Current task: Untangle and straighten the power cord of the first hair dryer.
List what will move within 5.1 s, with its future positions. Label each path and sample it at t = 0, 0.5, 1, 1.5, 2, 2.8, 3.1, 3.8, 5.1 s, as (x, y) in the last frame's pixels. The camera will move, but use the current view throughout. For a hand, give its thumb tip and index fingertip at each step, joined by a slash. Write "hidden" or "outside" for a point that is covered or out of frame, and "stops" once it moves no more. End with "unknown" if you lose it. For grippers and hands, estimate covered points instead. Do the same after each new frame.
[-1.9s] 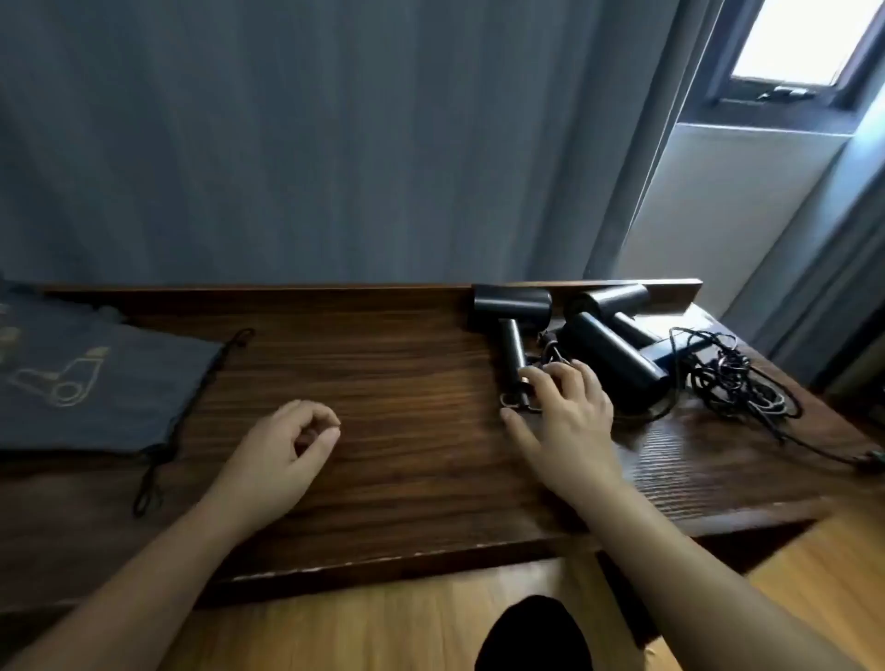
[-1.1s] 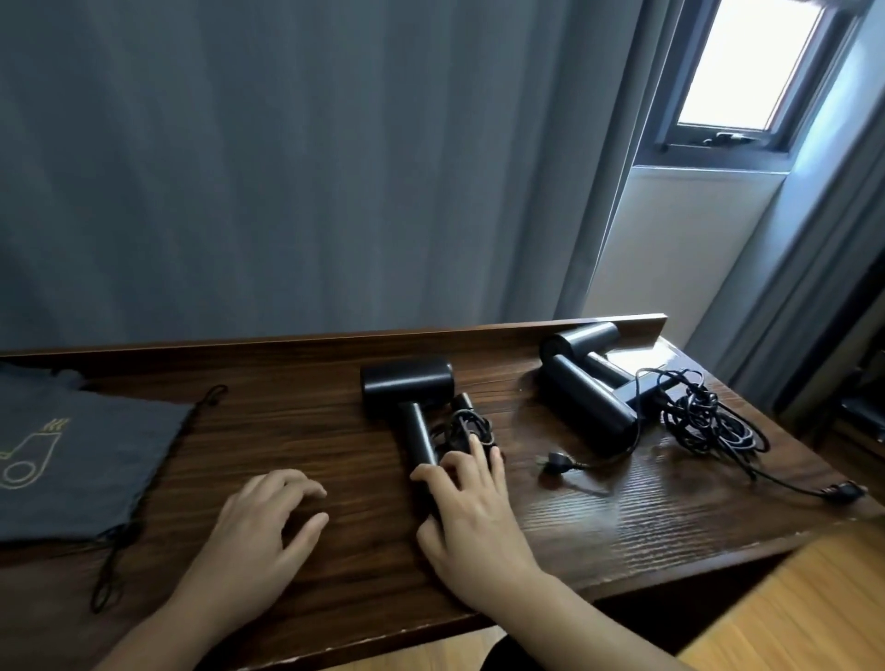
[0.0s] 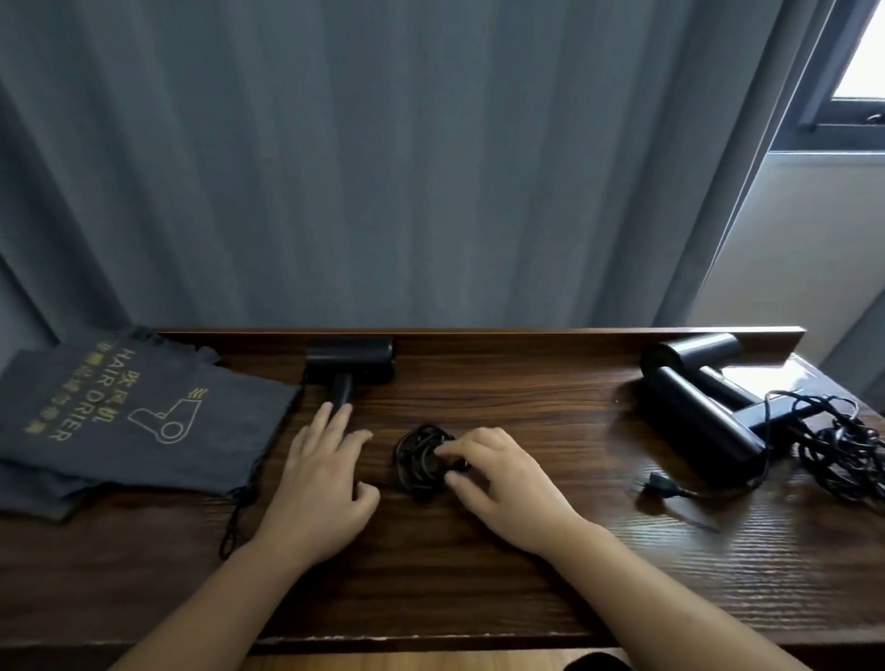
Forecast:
black hair dryer power cord: (422, 459) (437, 455) (431, 451) (456, 443) (441, 471) (456, 469) (458, 464) (453, 472) (454, 471)
left hand: (374, 474)/(376, 423) (429, 455)/(425, 396) (446, 479)/(428, 423) (435, 438)/(442, 420) (423, 440)/(433, 444) (432, 456)/(446, 442) (443, 459)/(456, 428) (448, 466)/(458, 442) (408, 458)/(421, 450)
right hand: (449, 471)/(436, 443) (473, 460)/(464, 435) (490, 436)/(495, 415) (501, 422)/(511, 431) (472, 451)/(453, 428) (447, 472)/(479, 404) (468, 461)/(482, 404) (471, 476)/(471, 425) (474, 455)/(466, 448)

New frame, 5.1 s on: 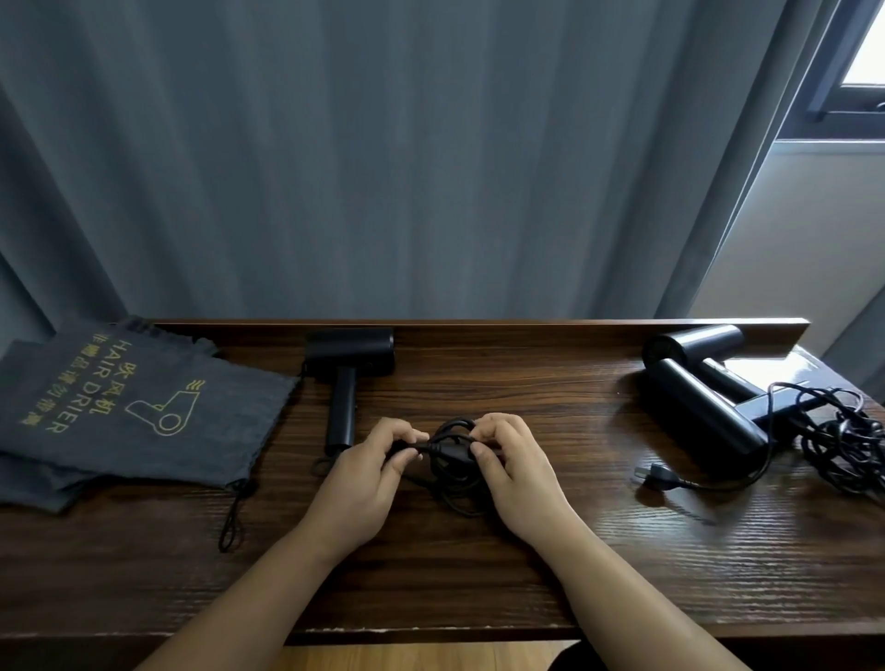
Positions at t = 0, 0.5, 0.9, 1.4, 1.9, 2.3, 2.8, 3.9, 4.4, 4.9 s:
black hair dryer power cord: (455, 463) (465, 468) (478, 465) (451, 443) (465, 447) (481, 439) (462, 443) (448, 464) (463, 455) (478, 442)
left hand: (408, 451)/(422, 442) (392, 422)/(392, 408) (443, 465)/(459, 442) (423, 453)/(445, 455) (436, 496)/(426, 510) (436, 431)/(439, 385) (413, 412)/(433, 410) (452, 435)/(455, 417) (442, 411)/(442, 413) (391, 415)/(394, 380)
right hand: (475, 447)/(467, 440) (497, 452)/(487, 428) (505, 433)/(500, 398) (469, 461)/(454, 416) (498, 425)/(489, 412) (512, 427)/(507, 424) (533, 434)/(534, 399) (506, 421)/(492, 417) (492, 447)/(488, 411) (528, 426)/(520, 398)

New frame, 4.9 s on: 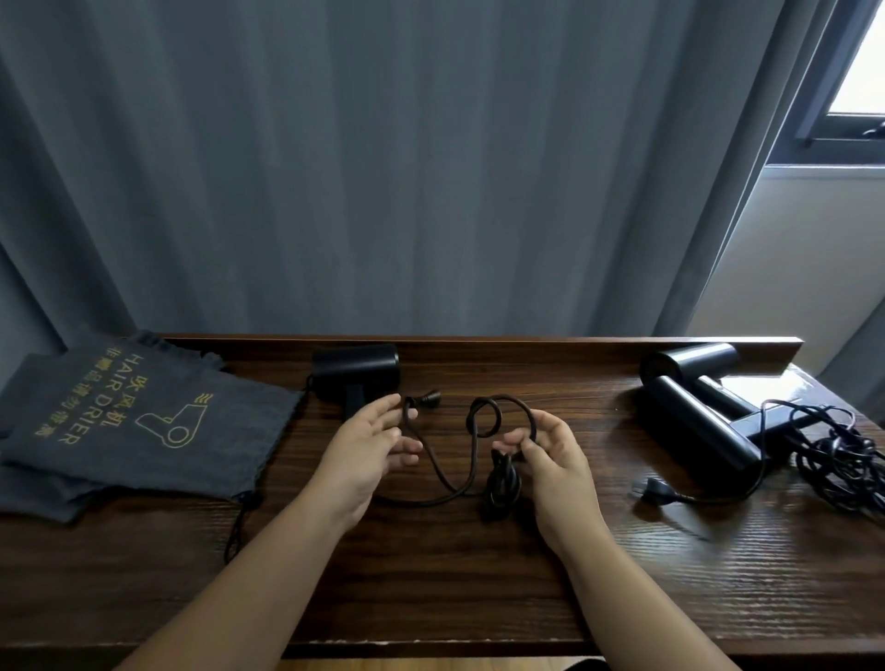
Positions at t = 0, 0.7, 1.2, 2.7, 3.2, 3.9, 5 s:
black hair dryer power cord: (478, 457) (464, 448) (456, 444) (440, 452) (443, 457) (460, 450) (470, 449)
left hand: (394, 429)/(397, 395) (422, 425)/(438, 416) (419, 456)/(420, 415) (465, 487)/(456, 438) (463, 483)/(465, 474) (390, 437)/(410, 439) (364, 422)/(368, 395)
right hand: (527, 441)/(520, 414) (446, 492)/(473, 404) (479, 467)/(491, 415) (469, 477)/(461, 447) (460, 475)/(464, 475) (503, 440)/(489, 455) (514, 442)/(493, 445)

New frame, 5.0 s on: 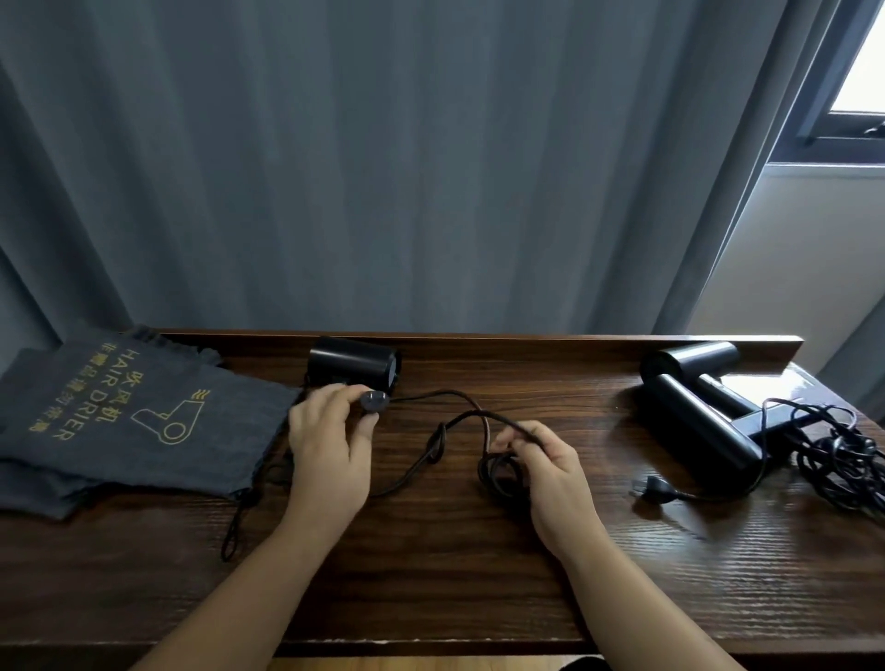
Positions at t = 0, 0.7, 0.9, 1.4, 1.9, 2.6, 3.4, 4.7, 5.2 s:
black hair dryer power cord: (470, 447) (476, 462) (454, 444) (435, 431) (437, 441) (449, 434) (444, 428) (434, 455) (465, 467)
left hand: (364, 419)/(368, 392) (473, 495)/(476, 441) (438, 457)/(453, 438) (406, 422)/(427, 436) (427, 444)/(424, 453) (423, 455)/(435, 419) (403, 434)/(417, 432) (462, 490)/(463, 476) (411, 480)/(432, 473)
right hand: (514, 440)/(493, 442) (512, 460)/(476, 454) (500, 455)/(474, 432) (481, 457)/(480, 452) (452, 481)/(451, 459) (464, 469)/(464, 463) (475, 459)/(474, 456) (458, 480)/(452, 469) (524, 426)/(504, 438)

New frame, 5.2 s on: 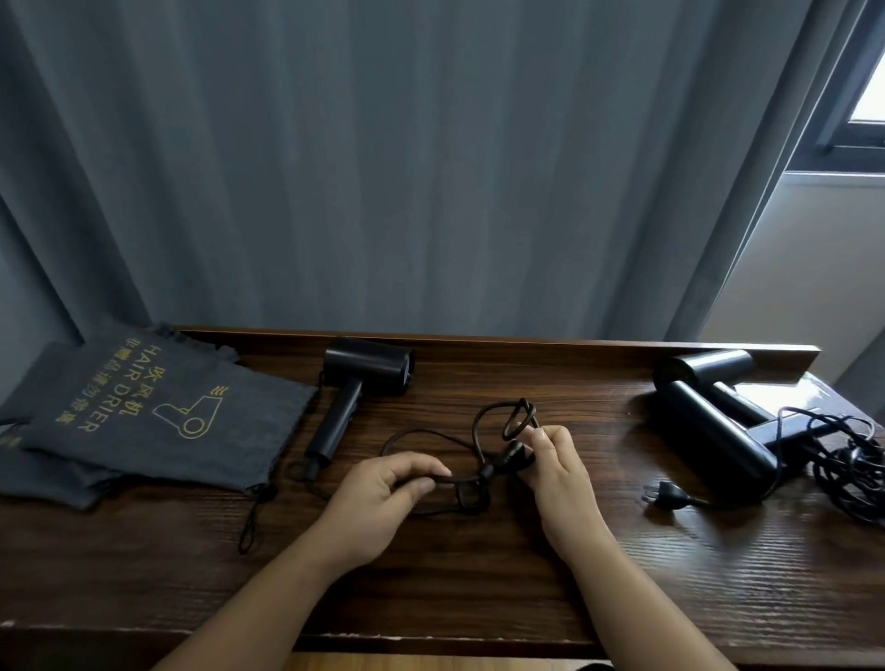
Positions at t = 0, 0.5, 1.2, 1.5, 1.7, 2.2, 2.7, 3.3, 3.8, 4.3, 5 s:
black hair dryer power cord: (480, 468) (481, 458) (468, 458) (460, 447) (447, 436) (450, 430) (469, 461) (457, 439) (454, 447) (469, 456) (461, 459)
left hand: (426, 479)/(448, 473) (366, 414)/(374, 405) (448, 414)/(459, 406) (427, 426)/(434, 391) (379, 401)/(385, 373) (381, 388)/(387, 358) (408, 432)/(418, 402) (406, 432)/(412, 398) (409, 442)/(420, 396) (446, 459)/(454, 402) (403, 460)/(428, 402)
right hand: (538, 429)/(518, 441) (559, 429)/(539, 423) (490, 464)/(478, 453) (477, 465)/(475, 460) (497, 453)/(498, 451) (513, 442)/(508, 444) (525, 439)/(492, 459) (517, 439)/(515, 416) (509, 461)/(482, 429) (507, 448)/(489, 439) (496, 455)/(492, 412)

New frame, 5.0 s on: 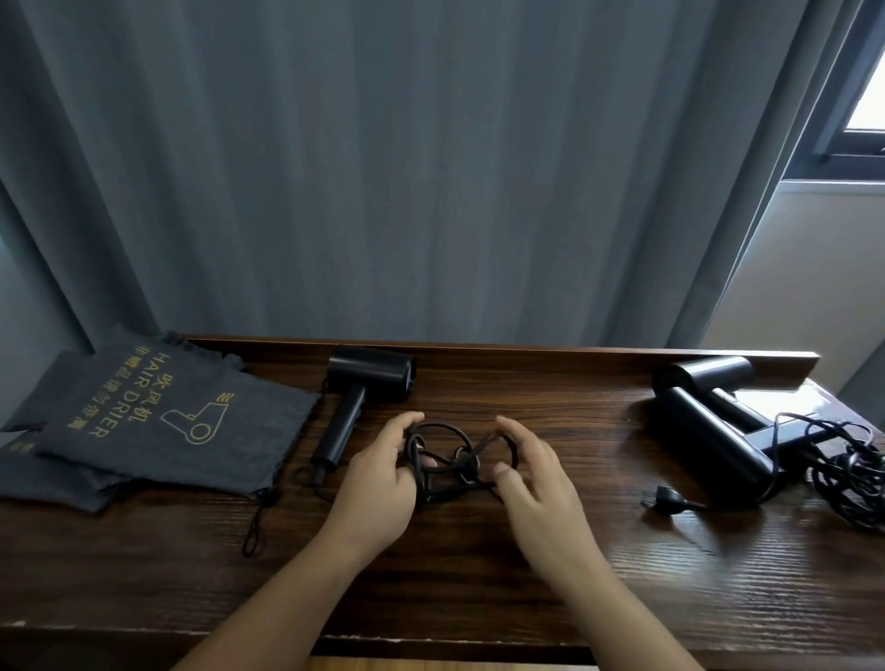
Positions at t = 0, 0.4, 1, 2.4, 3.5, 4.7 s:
black hair dryer power cord: (459, 463) (451, 453) (460, 458) (463, 465) (465, 440) (456, 447)
left hand: (403, 465)/(428, 408) (427, 472)/(451, 417) (379, 466)/(410, 434) (370, 431)/(356, 414) (361, 424)/(363, 402) (410, 424)/(426, 415)
right hand: (494, 460)/(490, 418) (451, 478)/(458, 479) (518, 455)/(503, 468) (542, 443)/(521, 448) (571, 442)/(555, 441) (516, 413)/(488, 422)

